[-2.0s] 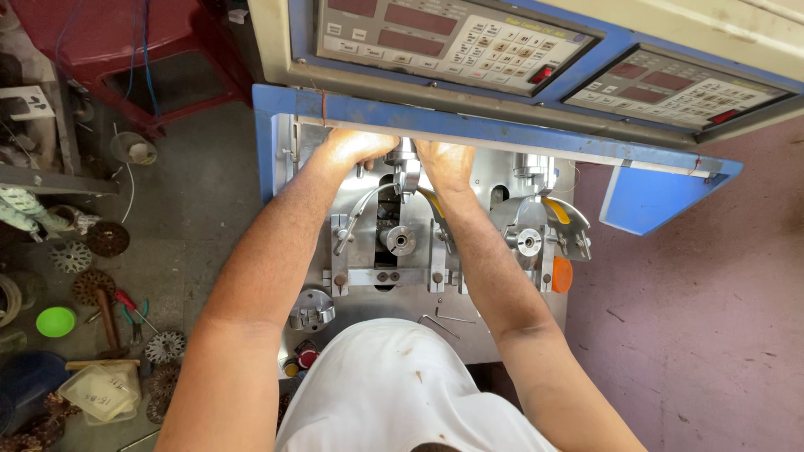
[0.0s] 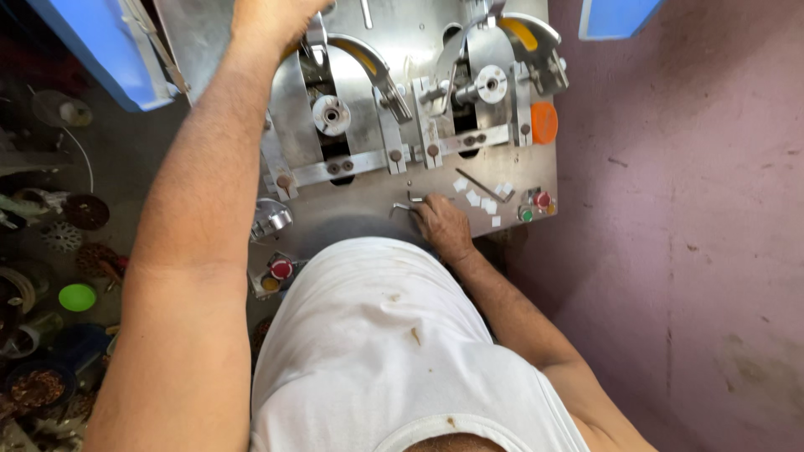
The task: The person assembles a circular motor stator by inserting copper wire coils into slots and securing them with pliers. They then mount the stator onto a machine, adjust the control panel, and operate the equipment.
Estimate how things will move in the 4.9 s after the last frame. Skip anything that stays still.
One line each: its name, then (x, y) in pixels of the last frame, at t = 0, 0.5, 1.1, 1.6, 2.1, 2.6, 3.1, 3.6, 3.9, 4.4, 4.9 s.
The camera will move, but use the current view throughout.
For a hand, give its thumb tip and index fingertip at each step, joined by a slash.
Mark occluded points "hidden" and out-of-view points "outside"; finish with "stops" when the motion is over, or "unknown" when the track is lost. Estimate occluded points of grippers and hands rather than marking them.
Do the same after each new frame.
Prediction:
small steel hex key: (406, 208) hidden hidden hidden hidden hidden hidden (378, 223) (362, 242) hidden hidden
left hand: (334, 3)/outside outside outside outside outside outside outside (218, 224)/(209, 212) (247, 278)/(237, 266) (264, 391)/(260, 393) (277, 426)/(273, 426)
right hand: (414, 216)/(418, 209) (393, 17)/(378, 4) outside outside outside outside outside (392, 234)/(381, 227) (365, 243)/(362, 235) (267, 365)/(257, 362) (203, 430)/(195, 422)

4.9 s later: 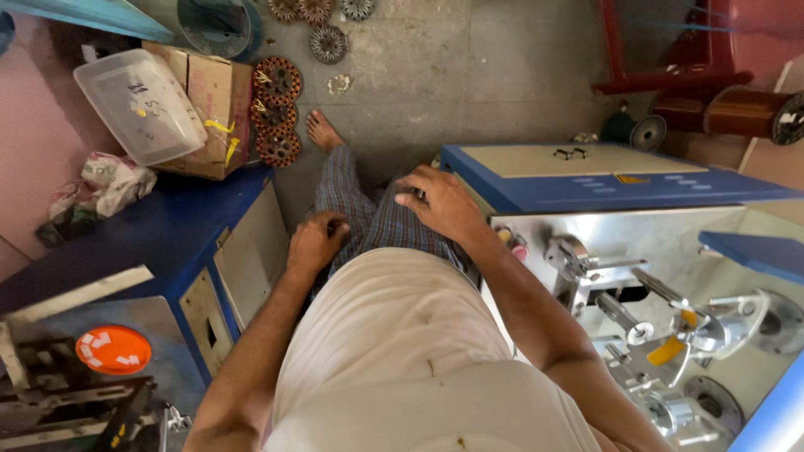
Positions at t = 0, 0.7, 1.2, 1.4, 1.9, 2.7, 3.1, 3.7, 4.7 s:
brown slotted stator with steel shaft: (284, 6) (284, 6) (284, 6) (344, 29) outside (392, 126) (463, 176) (525, 238) (529, 288)
left hand: (346, 228)/(341, 217) (341, 177)/(331, 169) (352, 184)/(346, 173) (361, 190)/(354, 177) (351, 185)/(344, 170) (352, 192)/(381, 86) (440, 319)/(482, 221) (516, 407)/(632, 363) (548, 417)/outside
right hand: (397, 196)/(400, 181) (367, 100)/(369, 92) (352, 44)/(357, 38) (332, 13)/(336, 24) outside (424, 181)/(418, 160) (451, 284)/(477, 262) (547, 372)/(578, 380) (575, 401)/(606, 415)

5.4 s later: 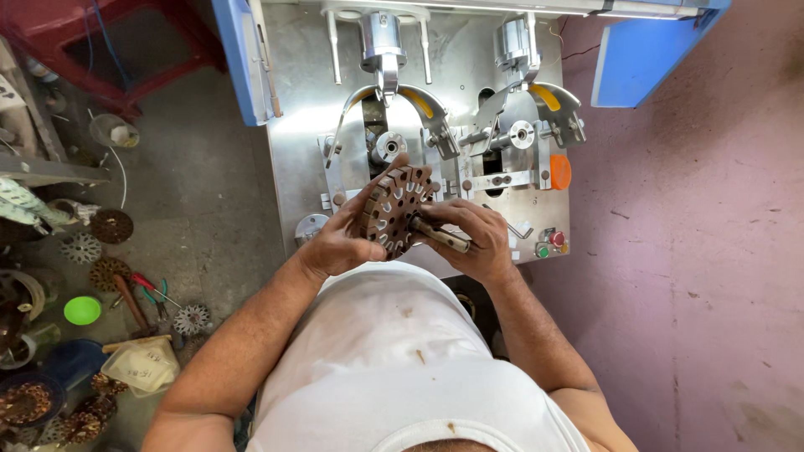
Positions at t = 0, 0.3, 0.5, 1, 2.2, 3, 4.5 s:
brown slotted stator with steel shaft: (398, 211) (406, 171) (406, 158) (391, 139) (391, 135) (391, 140) (469, 132)
left hand: (383, 262)/(405, 158) (376, 168)/(410, 128) (379, 156)/(414, 121) (360, 120)/(391, 116) (377, 159)/(355, 125) (376, 155)/(368, 135) (411, 150)/(400, 127)
right hand: (420, 235)/(428, 211) (416, 201)/(429, 167) (414, 193)/(424, 157) (399, 166)/(396, 136) (394, 148)/(395, 124) (384, 180)/(400, 128) (519, 172)/(478, 116)

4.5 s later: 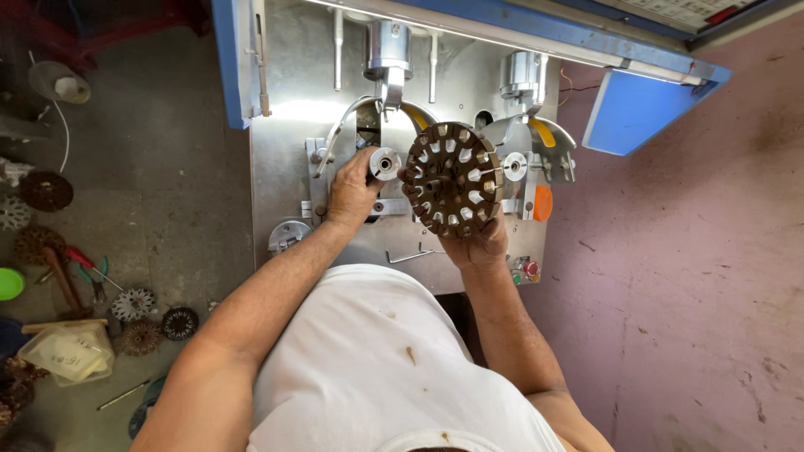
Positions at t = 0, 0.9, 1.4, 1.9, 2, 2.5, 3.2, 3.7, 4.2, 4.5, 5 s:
brown slotted stator with steel shaft: (452, 180) (413, 172) (382, 161) (376, 158) (376, 157) (377, 158) (380, 157) (381, 152) (381, 158) (375, 160) (372, 155)
left hand: (391, 174)/(382, 150) (368, 173)/(372, 156) (333, 153)/(363, 160) (371, 164)/(368, 161) (373, 163)/(367, 159) (373, 164)/(365, 158) (376, 166)/(367, 162) (335, 146)/(365, 145) (360, 177)/(364, 160) (369, 174)/(360, 146) (370, 175)/(367, 159)
right hand: (497, 229)/(462, 163) (402, 216)/(432, 162) (367, 202)/(394, 149) (365, 201)/(388, 145) (363, 201)/(388, 145) (363, 200)/(387, 144) (365, 201)/(390, 145) (368, 194)/(395, 139) (369, 192)/(393, 141) (357, 202)/(384, 144) (359, 204)/(378, 145)

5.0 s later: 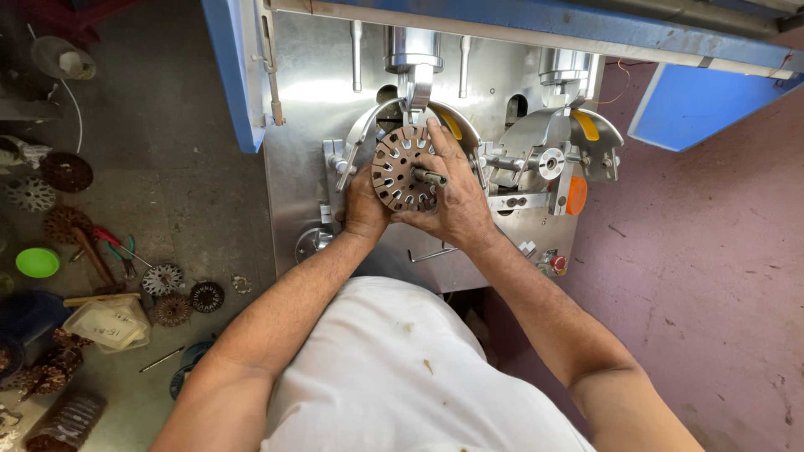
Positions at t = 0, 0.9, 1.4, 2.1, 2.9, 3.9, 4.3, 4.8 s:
brown slotted stator with steel shaft: (407, 169) (411, 170) (516, 179) (470, 244) (472, 252) (430, 278) (333, 346) (286, 418)
left hand: (401, 182)/(398, 165) (397, 179)/(399, 165) (410, 182)/(405, 154) (412, 181)/(408, 153) (406, 190)/(404, 157) (448, 300)/(428, 230) (292, 310)/(322, 263) (253, 422)/(238, 391)
right hand: (392, 221)/(415, 159) (389, 211)/(421, 160) (559, 240)/(519, 143) (523, 298)/(470, 210) (482, 312)/(482, 229) (428, 310)/(440, 254) (360, 387)/(341, 371) (293, 416)/(286, 414)

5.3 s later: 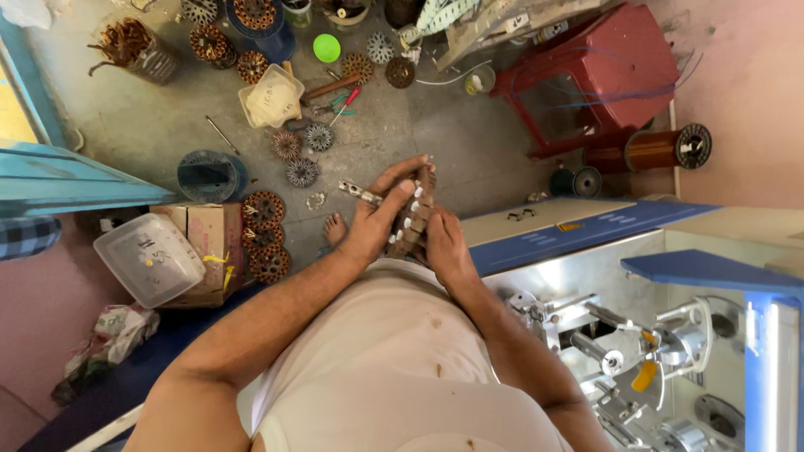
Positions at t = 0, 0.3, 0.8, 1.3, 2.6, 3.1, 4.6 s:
brown slotted stator with steel shaft: (412, 211) (342, 120) (313, 82) (309, 97) (418, 14) (512, 187) (580, 173)
pink-handled pliers: outside outside outside outside (434, 89) (474, 258) (503, 237)
left hand: (408, 187)/(422, 163) (331, 95)/(343, 78) (293, 61)/(307, 60) (288, 84)/(302, 81) outside (497, 159)/(551, 117) (571, 178)/(666, 136)
right hand: (435, 205)/(417, 209) (361, 104)/(360, 114) (380, 27)/(390, 24) outside (418, 141)/(427, 94) (444, 268)/(448, 251) (469, 238)/(485, 217)

